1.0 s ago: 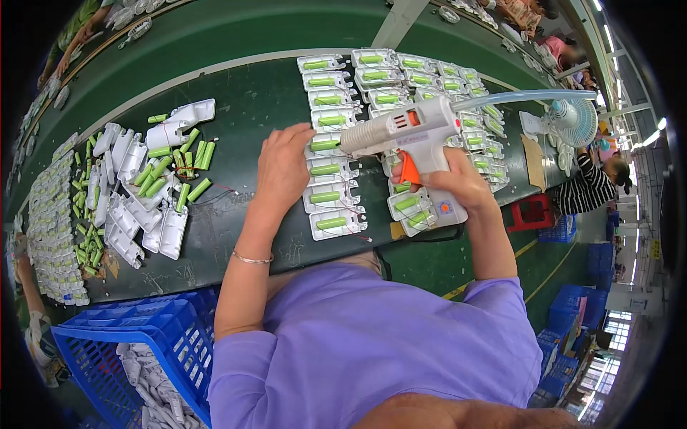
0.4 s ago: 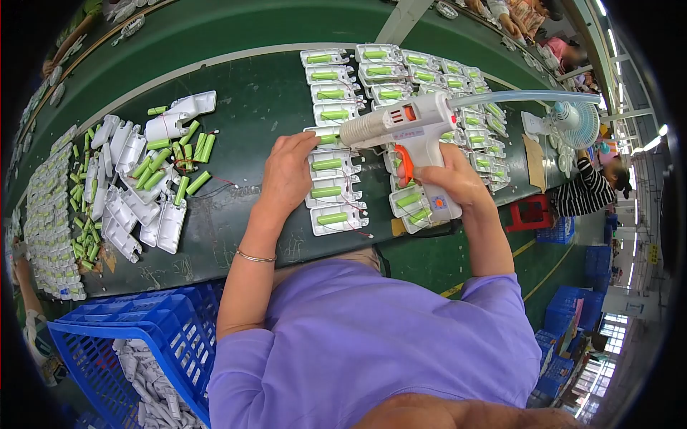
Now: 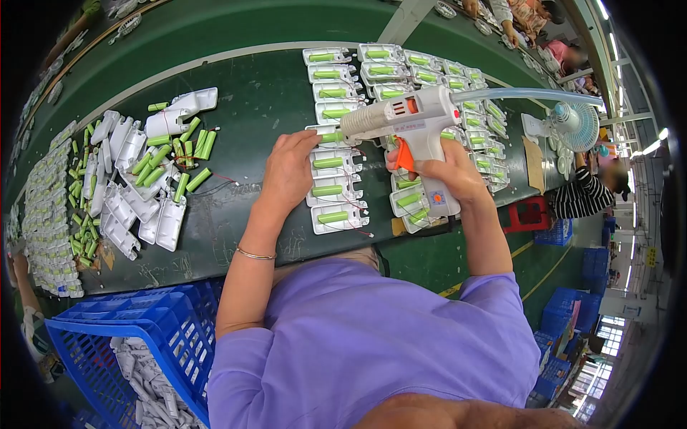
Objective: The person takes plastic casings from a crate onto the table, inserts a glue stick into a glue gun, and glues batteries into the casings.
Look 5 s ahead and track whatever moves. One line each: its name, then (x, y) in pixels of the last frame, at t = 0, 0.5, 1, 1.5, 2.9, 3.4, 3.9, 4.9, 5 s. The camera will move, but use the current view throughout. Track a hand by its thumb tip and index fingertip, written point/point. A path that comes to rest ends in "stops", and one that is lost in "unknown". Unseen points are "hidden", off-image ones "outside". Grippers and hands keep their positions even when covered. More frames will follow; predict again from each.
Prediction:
white hot glue gun with orange trigger: (415, 127) (420, 155) (416, 161) (417, 153) (414, 182) (423, 194) (424, 222) (418, 221) (428, 216)
left hand: (304, 155)/(318, 138) (303, 164)/(316, 145) (303, 181)/(318, 162) (304, 180)/(319, 162) (301, 207)/(314, 190) (309, 209)/(322, 191) (324, 242)/(322, 220) stops
right hand: (417, 167)/(398, 148) (437, 205)/(407, 178) (425, 208)/(407, 187) (425, 201)/(403, 183) (426, 228)/(409, 215) (438, 245)/(412, 215) (439, 269)/(418, 236) (434, 265)/(414, 245) (444, 262)/(420, 236)

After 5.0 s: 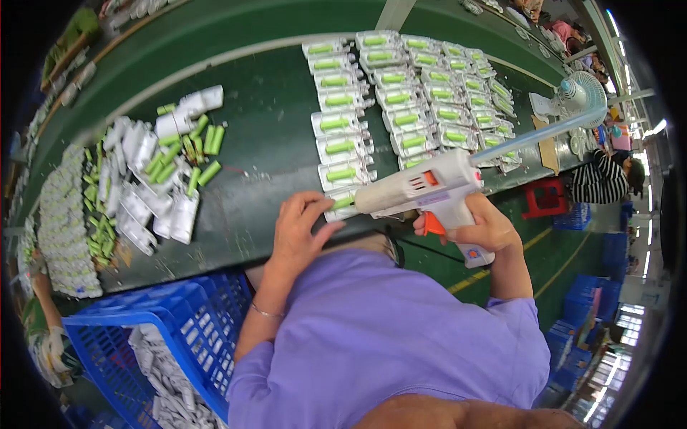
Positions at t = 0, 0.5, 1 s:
white hot glue gun with orange trigger: (433, 191) (539, 182) (541, 194)
pair of white plastic casings with green batteries: (326, 56) (336, 54) (314, 46)
left hand: (334, 224)/(329, 203) (318, 52)/(317, 47) (302, 45)/(297, 44)
right hand: (452, 237)/(427, 213) (538, 222)/(519, 184) (542, 226)/(528, 191)

